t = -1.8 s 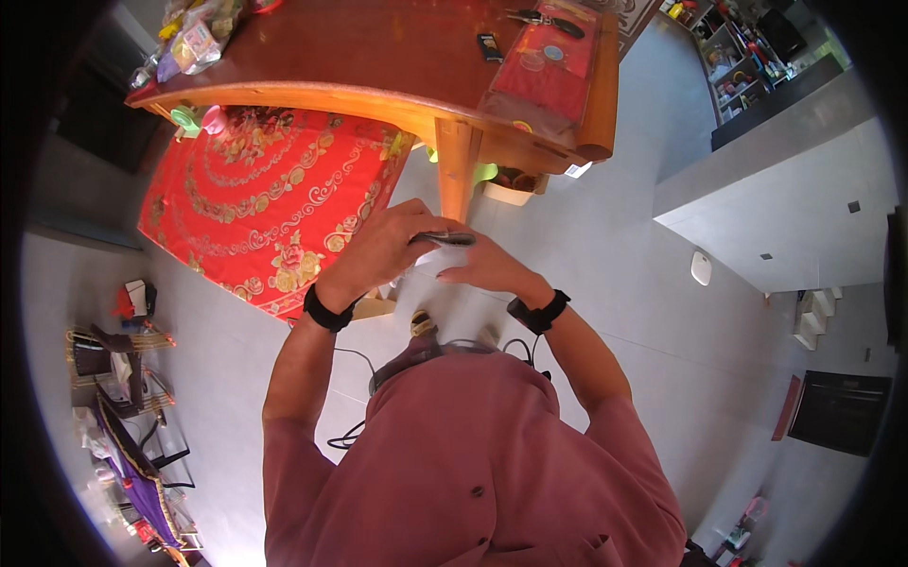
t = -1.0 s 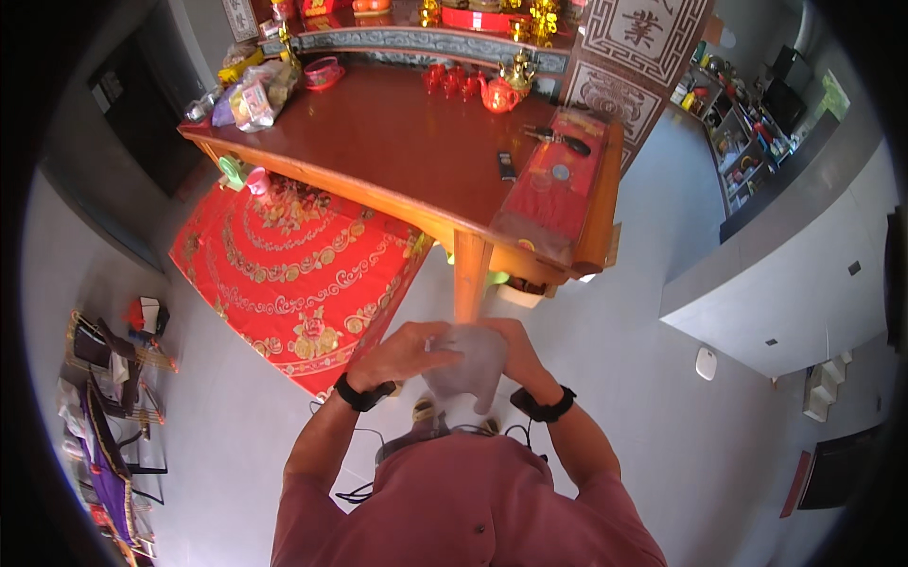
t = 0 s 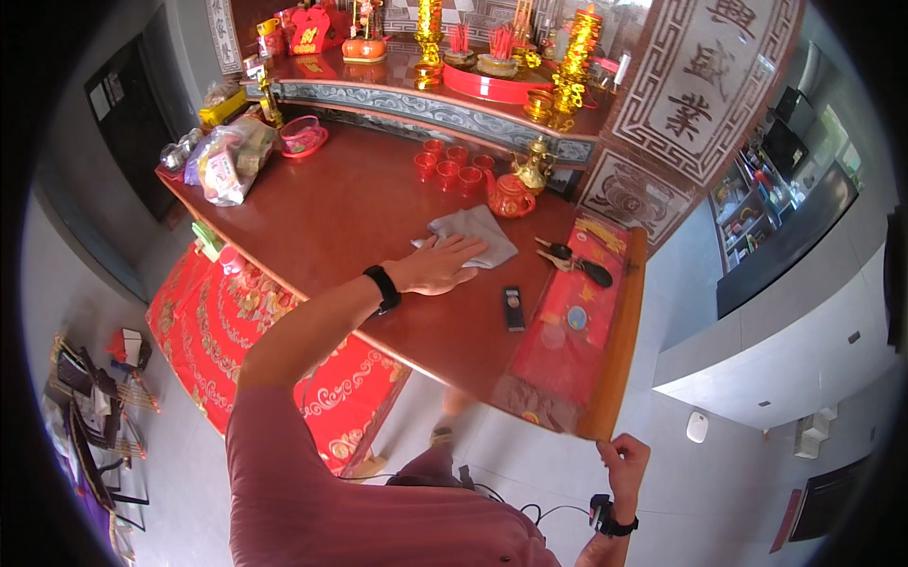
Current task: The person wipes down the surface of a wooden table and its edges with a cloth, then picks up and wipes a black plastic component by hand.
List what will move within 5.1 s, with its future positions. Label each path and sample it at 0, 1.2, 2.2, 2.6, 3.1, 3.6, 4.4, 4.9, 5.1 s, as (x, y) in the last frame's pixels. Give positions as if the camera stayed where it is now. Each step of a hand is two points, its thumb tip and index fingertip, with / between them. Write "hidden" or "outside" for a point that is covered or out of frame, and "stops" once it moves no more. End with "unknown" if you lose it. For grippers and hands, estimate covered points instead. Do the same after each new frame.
gray cleaning cloth: (475, 237) (348, 185) (477, 328) (464, 319) (471, 316) (490, 297) (553, 244) (532, 201) (539, 209)
small black rectangular device: (514, 308) (514, 308) (521, 311) (497, 318) (584, 316) stops
left hand: (466, 275)/(478, 250) (339, 206)/(348, 196) (461, 350)/(485, 322) (448, 340)/(469, 312) (452, 338)/(471, 309) (478, 292)/(490, 278) (574, 226)/(566, 199) (563, 214)/(563, 201) (560, 232)/(553, 224)
right hand: (603, 447)/(606, 454) (629, 418)/(621, 430) (535, 329)/(527, 297) (500, 325)/(494, 295) (576, 321)/(575, 292) (595, 280)/(589, 272) (592, 296)/(593, 292) stops

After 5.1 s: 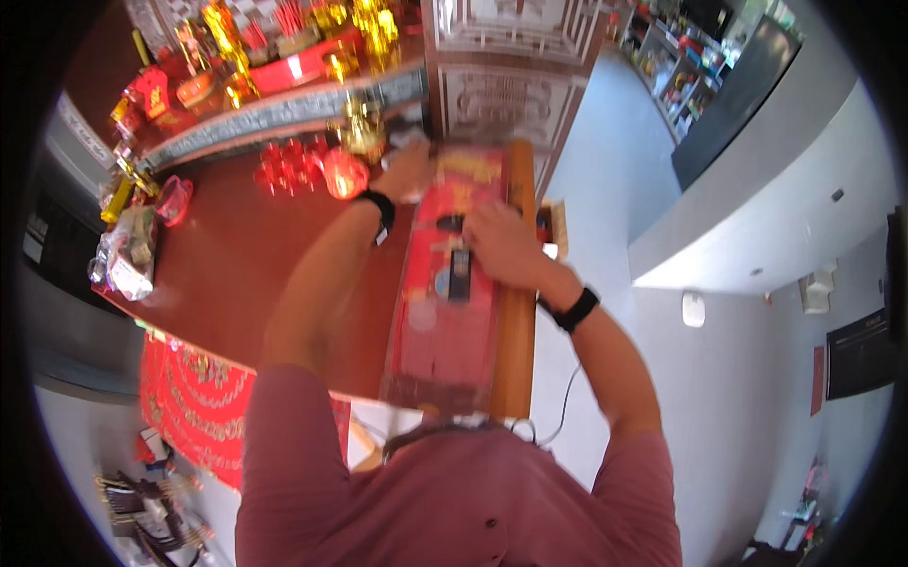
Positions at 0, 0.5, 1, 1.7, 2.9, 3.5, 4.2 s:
gray cleaning cloth: (403, 159) (388, 239) (248, 306) (380, 372) (529, 187) (447, 174) (474, 226)
small black rectangular device: (460, 275) (460, 275) (460, 275) (460, 275) (460, 275) (446, 259) (366, 274)
bunch of keys with black fobs: (458, 225) (459, 227) (466, 226) (461, 226) (476, 230) (469, 231) (401, 278)
left hand: (435, 173)/(427, 167) (403, 281)/(412, 236) (239, 344)/(241, 318) (366, 404)/(372, 387) (473, 275)/(467, 229) (452, 283)/(465, 259) (361, 277)/(365, 248)
right hand: (475, 239)/(475, 236) (479, 234)/(476, 231) (488, 234)/(484, 230) (484, 238)/(479, 232) (537, 182)/(543, 156) (458, 191)/(447, 179) (494, 242)/(484, 243)

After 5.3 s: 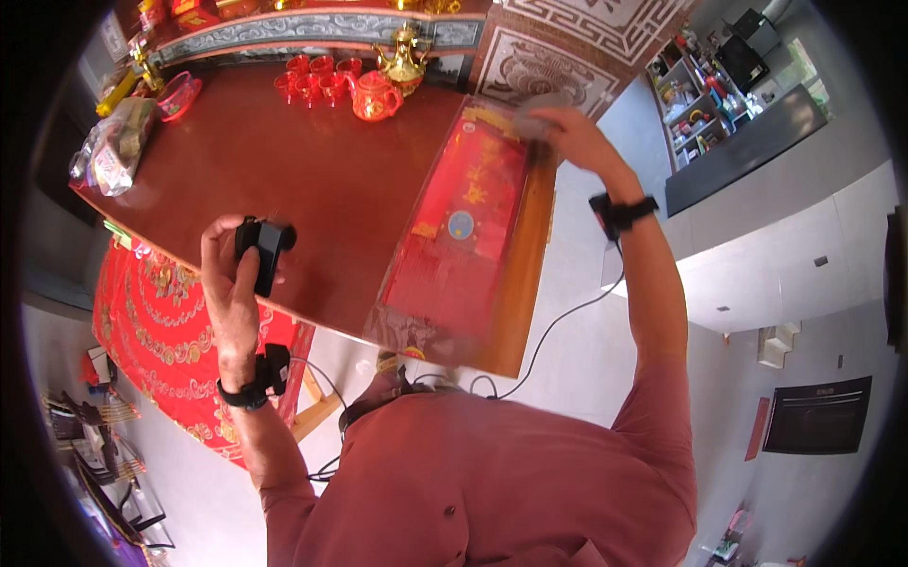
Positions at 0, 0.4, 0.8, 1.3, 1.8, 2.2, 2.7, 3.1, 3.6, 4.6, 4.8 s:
gray cleaning cloth: (539, 122) (513, 202) (457, 358) (432, 375) (369, 307) (467, 480) (454, 473) (455, 476) (491, 472) (484, 448) (478, 456)
small black rectangular device: (265, 257) (255, 300) (241, 370) (235, 476) (259, 529) (260, 522) (277, 489) (281, 475) (406, 302) (443, 226) (448, 227)
bunch of keys with black fobs: (282, 238) (270, 289) (256, 351) (232, 447) (247, 509) (248, 508) (275, 475) (261, 465) (431, 298) (482, 209) (482, 209)
left hand: (250, 252)/(241, 217) (238, 293)/(226, 259) (223, 368)/(202, 338) (220, 477)/(196, 457) (249, 529)/(231, 515) (251, 522)/(234, 508) (271, 487)/(251, 461) (278, 478)/(259, 444) (404, 302)/(436, 238) (422, 247)/(437, 213) (446, 392)/(487, 379)
right hand: (537, 144)/(523, 125) (508, 236)/(501, 225) (495, 387)/(483, 381) (465, 391)/(444, 392) (409, 319)/(389, 317) (476, 465)/(461, 460) (475, 476)/(462, 468) (470, 480)/(456, 474) (498, 473)/(492, 468) (495, 454)/(488, 450) (486, 461)/(481, 456)

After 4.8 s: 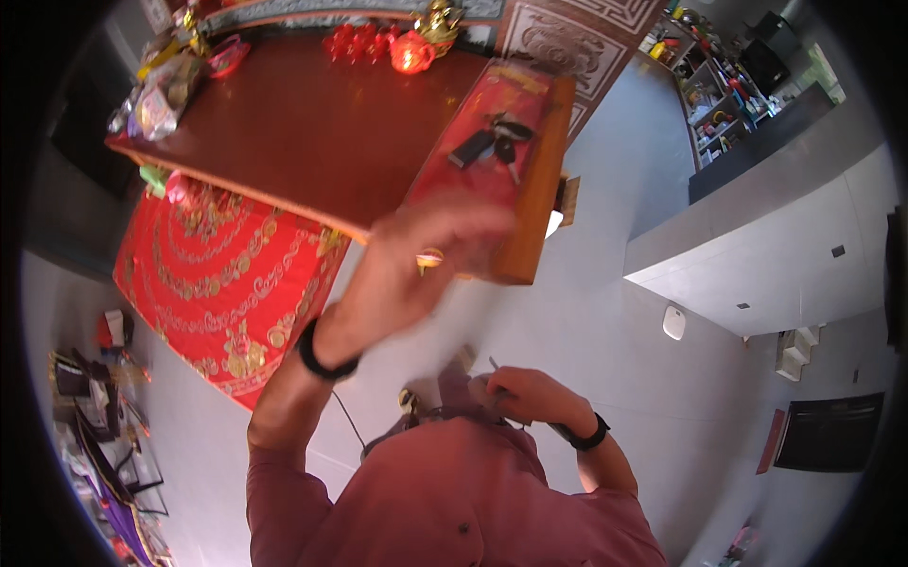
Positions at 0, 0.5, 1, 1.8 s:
gray cleaning cloth: (490, 394) (385, 336) (361, 356) (276, 339)
left hand: (458, 256)/(498, 227) outside unknown
right hand: (498, 401)/(493, 396) (399, 341)/(396, 319) (373, 354)/(369, 336) (288, 342)/(280, 326)

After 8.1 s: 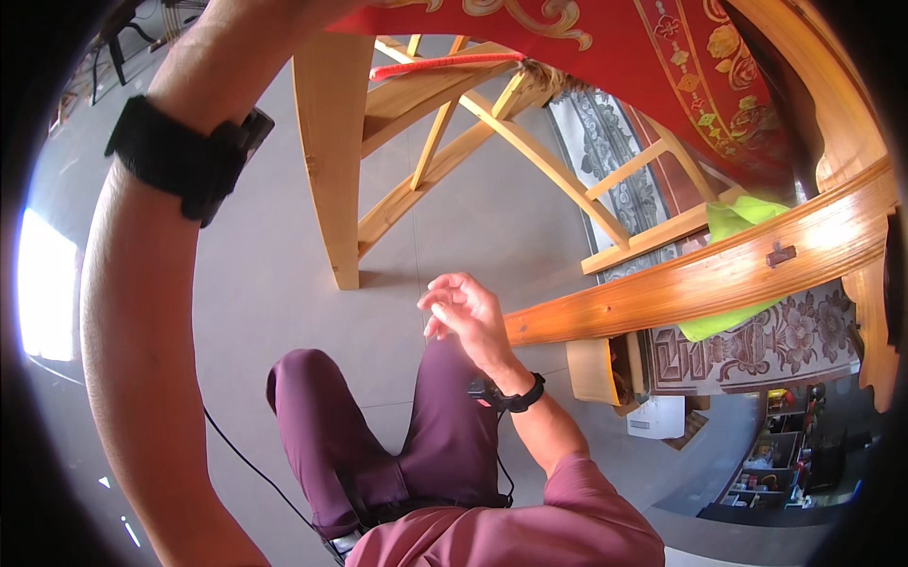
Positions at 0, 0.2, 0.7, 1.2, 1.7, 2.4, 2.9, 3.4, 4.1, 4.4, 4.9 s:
gray cleaning cloth: hidden hidden outside outside outside outside outside outside (617, 22) (696, 136) (574, 21)
right hand: (436, 303)/(431, 288) (431, 310)/(422, 294) (422, 407)/(412, 394) (769, 371)/(728, 313) unknown

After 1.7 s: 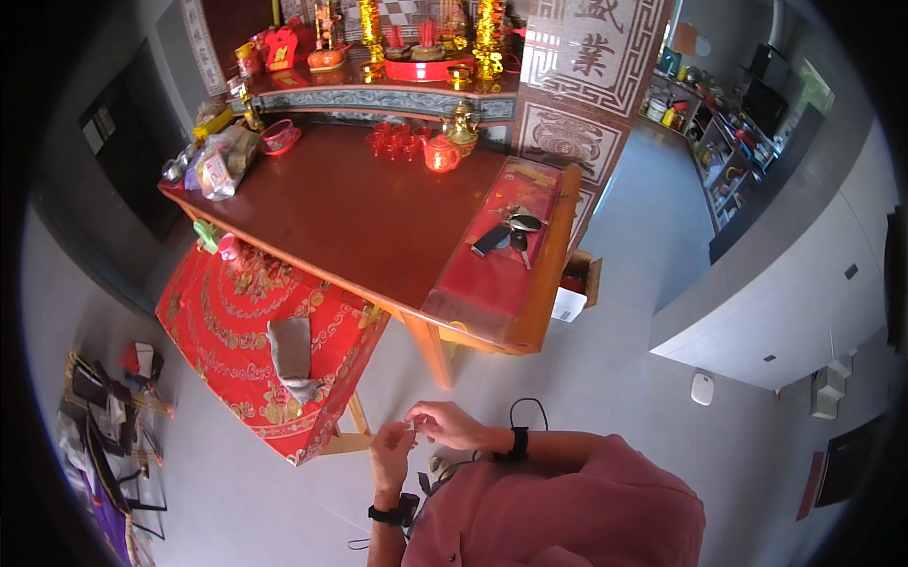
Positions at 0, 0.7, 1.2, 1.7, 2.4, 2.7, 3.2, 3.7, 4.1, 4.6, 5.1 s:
gray cleaning cloth: (291, 354) (291, 354) (291, 354) (291, 354) (309, 315) (371, 334) (337, 419) (404, 329) (392, 317) (493, 388) (427, 352)
small clear round plastic lid: (416, 424) (422, 266) (470, 268) (497, 275) stops
left hand: (410, 432)/(408, 426) (414, 266)/(413, 257) (465, 264)/(466, 254) (381, 291)/(374, 275) (350, 335)/(337, 323) (358, 364)/(355, 343) (347, 442)/(343, 424) (434, 343)/(416, 325) (406, 326)/(390, 305) (492, 376)/(485, 369) (437, 349)/(426, 351)
right hand: (417, 424)/(409, 420) (473, 401)/(466, 397) (476, 410)/(469, 408) (479, 418)/(473, 415) (487, 433)/(482, 429) (493, 429)/(486, 424) (474, 425)/(467, 420) (497, 420)/(493, 415) (495, 420)/(494, 415) (507, 419)/(505, 413) (522, 411)/(521, 406)

